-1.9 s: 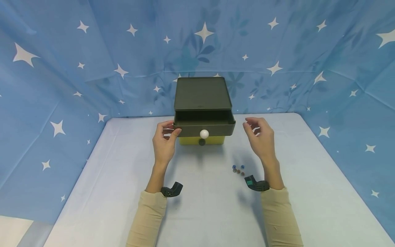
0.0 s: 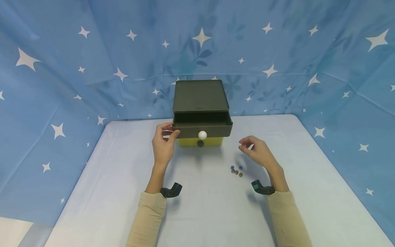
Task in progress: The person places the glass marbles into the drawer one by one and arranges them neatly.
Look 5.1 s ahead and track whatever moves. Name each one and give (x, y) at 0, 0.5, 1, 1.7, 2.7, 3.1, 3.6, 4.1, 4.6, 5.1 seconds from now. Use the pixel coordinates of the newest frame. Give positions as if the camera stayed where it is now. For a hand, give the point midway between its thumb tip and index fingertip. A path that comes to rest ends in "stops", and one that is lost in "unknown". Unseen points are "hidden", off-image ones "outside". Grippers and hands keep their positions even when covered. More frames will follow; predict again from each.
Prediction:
light blue glass marble: (241, 168) (241, 168) (241, 168) (240, 166) (238, 156) (236, 152) (236, 143) (238, 136) (236, 131) (231, 124)
right hand: (243, 145) (242, 156) (243, 164) (244, 169) (242, 158) (241, 152) (240, 145) (242, 137) (240, 132) (235, 126)

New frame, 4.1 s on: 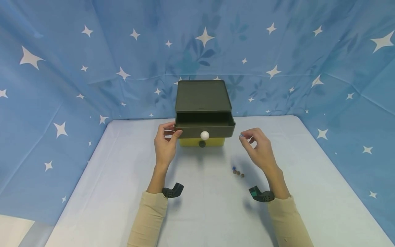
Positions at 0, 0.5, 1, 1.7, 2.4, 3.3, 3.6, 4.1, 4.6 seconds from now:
light blue glass marble: (241, 137) (239, 132) (234, 125) hidden hidden hidden hidden hidden hidden
right hand: (245, 137) (243, 133) (237, 126) (237, 125) (242, 129) (245, 139) (244, 142) (242, 146) (241, 152)

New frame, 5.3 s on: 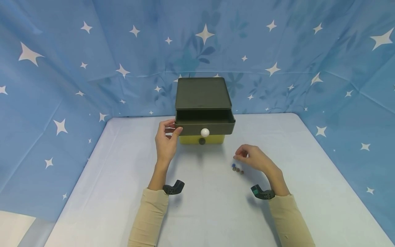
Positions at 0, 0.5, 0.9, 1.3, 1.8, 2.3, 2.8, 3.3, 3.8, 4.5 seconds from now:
amber glass marble: (238, 169) (238, 169) (238, 169) (238, 169) (237, 168) (236, 163) (234, 159) (233, 153) (234, 144) (233, 132)
right hand: (240, 158) (240, 167) (240, 169) (241, 172) (242, 173) (241, 165) (239, 162) (237, 156) (238, 147) (238, 135)

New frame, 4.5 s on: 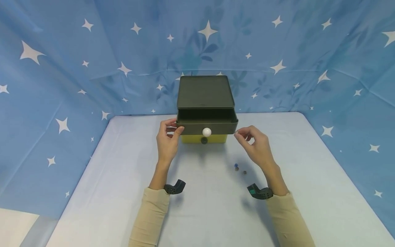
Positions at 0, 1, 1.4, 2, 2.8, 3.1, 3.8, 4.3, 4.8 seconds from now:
right hand: (241, 135) (240, 121) (240, 122) (243, 127) (244, 134) (243, 136) (240, 148) (240, 159) (240, 164)

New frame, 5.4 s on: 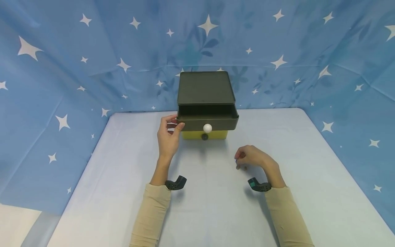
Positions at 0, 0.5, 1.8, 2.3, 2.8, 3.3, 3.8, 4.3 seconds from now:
dark blue glass marble: (236, 161) (237, 159) (235, 147) (236, 143) (237, 138) (235, 135) (236, 130) (238, 117)
right hand: (240, 162) (241, 161) (240, 148) (240, 144) (241, 139) (240, 136) (241, 132) (242, 119)

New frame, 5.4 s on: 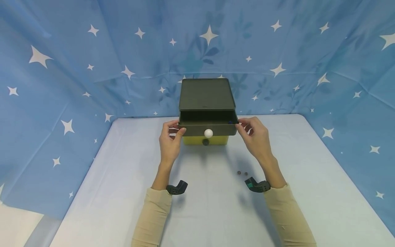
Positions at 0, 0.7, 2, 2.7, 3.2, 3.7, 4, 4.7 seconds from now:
right hand: (241, 124) (245, 129) (242, 153) (241, 166) (242, 174) stops

